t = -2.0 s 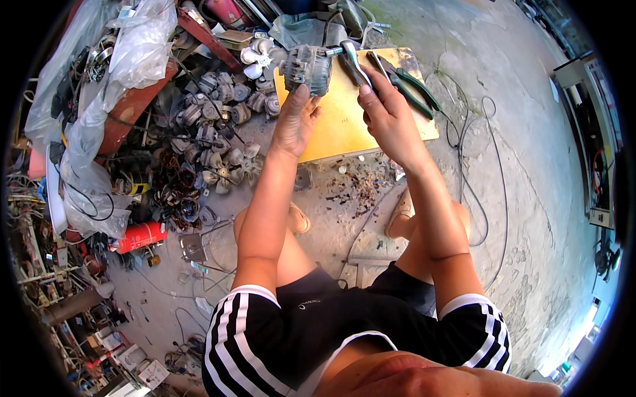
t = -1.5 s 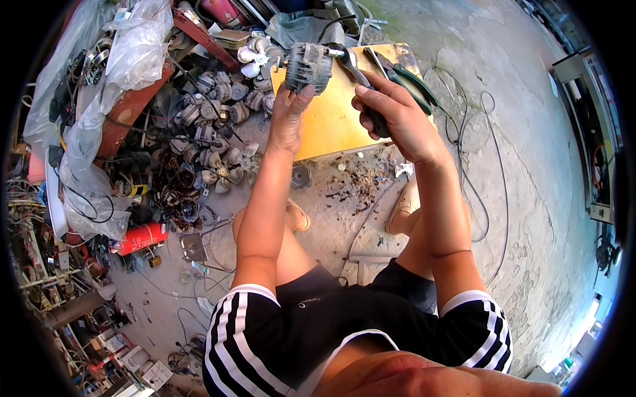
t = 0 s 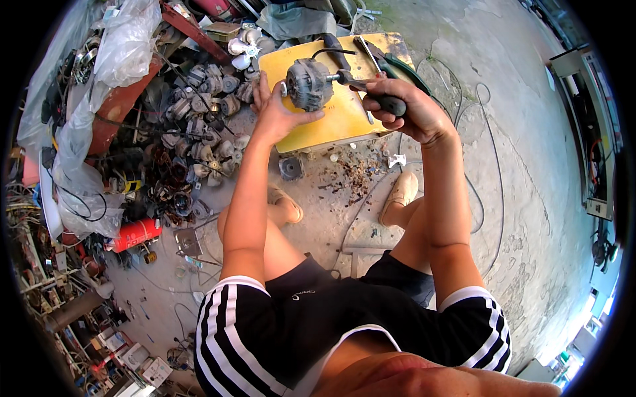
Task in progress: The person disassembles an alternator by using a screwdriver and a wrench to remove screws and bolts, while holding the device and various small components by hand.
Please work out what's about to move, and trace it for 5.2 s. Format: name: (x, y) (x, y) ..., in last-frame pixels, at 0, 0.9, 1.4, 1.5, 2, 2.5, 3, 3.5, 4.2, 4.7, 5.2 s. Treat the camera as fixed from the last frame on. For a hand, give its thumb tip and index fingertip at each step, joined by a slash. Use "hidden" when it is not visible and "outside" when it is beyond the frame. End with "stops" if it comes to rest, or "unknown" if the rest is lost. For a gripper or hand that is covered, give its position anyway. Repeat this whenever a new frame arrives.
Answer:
gray metal alternator with black wire: (309, 84) (309, 98) (312, 99) (312, 99) (305, 103) (306, 106) (310, 108) (306, 105) (303, 106) (309, 107) (317, 110)
ratchet wrench with black grip: (370, 91) (370, 121) (351, 130) (349, 130) (352, 131) (342, 129) (336, 130) (346, 133) (327, 136) (368, 116) (362, 105)
left hand: (320, 119)/(280, 80) (322, 115)/(300, 75) (325, 99)/(302, 66) (333, 85)/(310, 58) (305, 58)/(302, 72) (309, 58)/(297, 77) (314, 61)/(316, 79) (309, 60)/(310, 80) (311, 63)/(314, 81) (323, 123)/(298, 63) (332, 132)/(308, 82)
right hand: (373, 81)/(370, 95) (370, 115)/(353, 114) (345, 126)/(340, 135) (343, 123)/(339, 134) (343, 125)/(344, 135) (338, 131)/(332, 126) (329, 140)/(337, 116) (349, 117)/(338, 134) (327, 151)/(338, 142) (373, 130)/(372, 131) (362, 103)/(360, 115)

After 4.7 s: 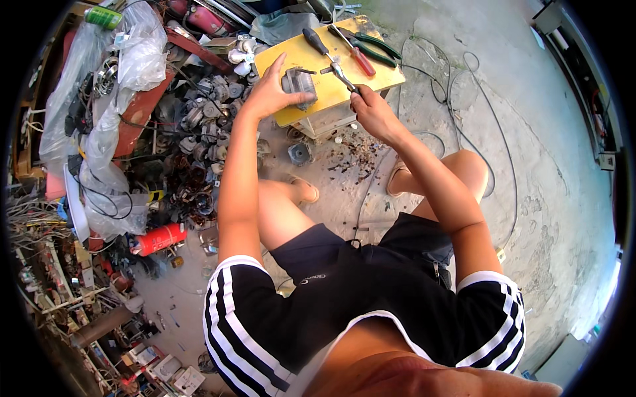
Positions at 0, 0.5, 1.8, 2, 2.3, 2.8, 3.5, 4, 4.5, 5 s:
gray metal alternator with black wire: (298, 87) (305, 87) (305, 85) (305, 86) (305, 85) (302, 81) (289, 79) (301, 75) (299, 71) (298, 71)
ratchet wrench with black grip: (348, 84) (337, 73) (331, 86) (338, 86) (319, 52) (330, 83) (344, 86) (340, 89) (338, 69) (329, 59)
left hand: (311, 96)/(284, 55) (320, 103)/(294, 67) (321, 96)/(295, 67) (321, 98)/(294, 67) (320, 98)/(295, 67) (315, 95)/(292, 65) (281, 65)/(284, 67) (294, 58)/(291, 57) (313, 86)/(291, 52) (313, 85)/(292, 53)
right hand: (353, 94)/(355, 97) (336, 72)/(337, 82) (331, 92)/(329, 75) (338, 81)/(332, 77) (308, 45)/(314, 59) (332, 96)/(333, 85) (347, 101)/(347, 84) (344, 97)/(339, 84) (327, 64)/(336, 75) (321, 64)/(331, 68)

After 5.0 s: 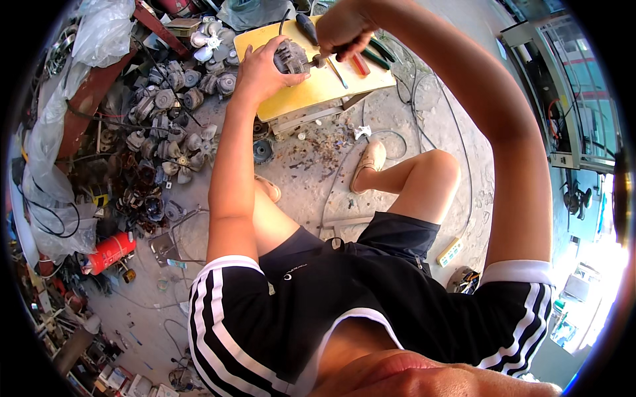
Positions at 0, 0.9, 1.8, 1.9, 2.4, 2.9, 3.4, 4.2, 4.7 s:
gray metal alternator with black wire: (289, 59) (281, 57) (288, 59) (291, 62) (287, 71) (282, 64) (281, 63) (279, 61) (286, 61)
ratchet wrench with black grip: (333, 51) (317, 81) (324, 89) (323, 90) (328, 85) (338, 94) (333, 91) (332, 84) (324, 56)
left hand: (305, 76)/(284, 38) (296, 72)/(273, 38) (300, 79)/(279, 41) (304, 79)/(285, 40) (297, 72)/(280, 51) (291, 56)/(268, 42) (284, 54)/(261, 44) (285, 50)/(259, 43) (293, 48)/(266, 42)
right hand: (324, 54)/(333, 60) (316, 94)/(318, 72) (319, 111)/(319, 81) (319, 108)/(322, 80) (321, 97)/(324, 98) (336, 102)/(332, 84) (330, 100)/(325, 84) (320, 75)/(320, 85) (312, 51)/(316, 73)

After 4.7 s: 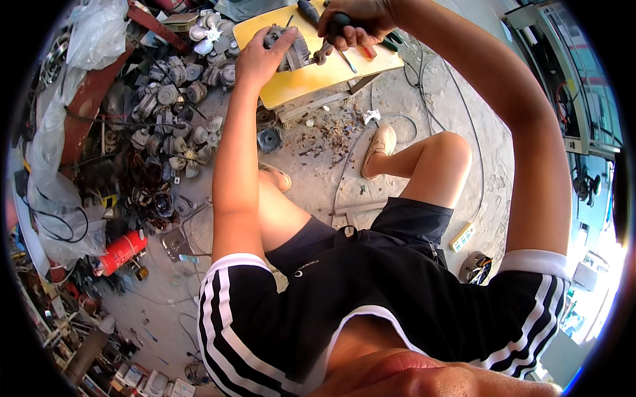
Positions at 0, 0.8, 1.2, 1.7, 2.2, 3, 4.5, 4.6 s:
gray metal alternator with black wire: (289, 49) (278, 54) (279, 52) (272, 56) (275, 57) (278, 59) (280, 72) (281, 72)
ratchet wrench with black grip: (329, 41) (319, 44) (325, 54) (318, 66) (326, 49) (322, 80) (354, 52) (354, 52)
red-handled screwdriver: (362, 41) (362, 41) (362, 41) (362, 41) (362, 41) (362, 41) outside (371, 0)
left hand: (296, 34)/(266, 30) (288, 32)/(269, 32) (286, 33)/(272, 34) (268, 30)/(259, 37) (274, 32)/(263, 37) (279, 34)/(267, 38) (301, 82)/(255, 40) (303, 83)/(256, 38)
right hand: (316, 36)/(322, 59) (306, 45)/(308, 54) (305, 56)/(312, 60) (321, 82)/(312, 54) (312, 41)/(303, 55) (328, 97)/(331, 82) (379, 8)/(374, 6) (381, 6)/(375, 3)

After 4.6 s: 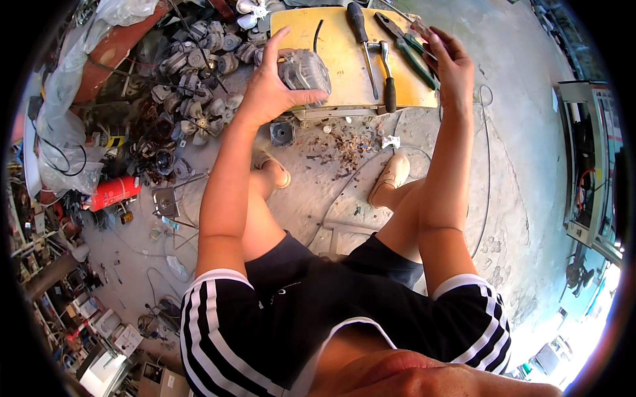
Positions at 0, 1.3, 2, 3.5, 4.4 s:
gray metal alternator with black wire: (303, 75) (308, 51) (313, 48) stops
red-handled screwdriver: (418, 27) (382, 50) (377, 68) (382, 58) (379, 60)
left hand: (323, 95)/(287, 32) (320, 72)/(302, 29) (321, 63)/(308, 25) (325, 63)/(304, 28) (326, 62)/(302, 27)
right hand: (434, 35)/(429, 29) (421, 49)/(404, 69) (400, 75)/(389, 86) (394, 60)/(386, 67) (394, 67)/(389, 75)

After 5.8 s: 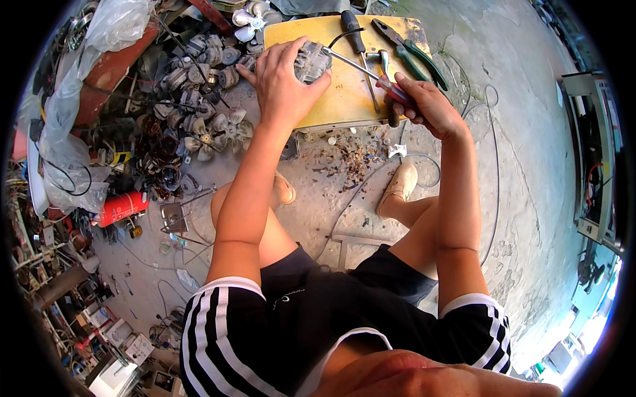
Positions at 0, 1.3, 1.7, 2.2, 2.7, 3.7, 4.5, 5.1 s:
right hand: (398, 73)/(389, 100) (394, 79)/(382, 89) (394, 78)/(386, 85) (398, 75)/(388, 89) (393, 79)/(388, 82) (403, 70)/(391, 84) (391, 85)/(388, 86) (391, 79)/(393, 80)

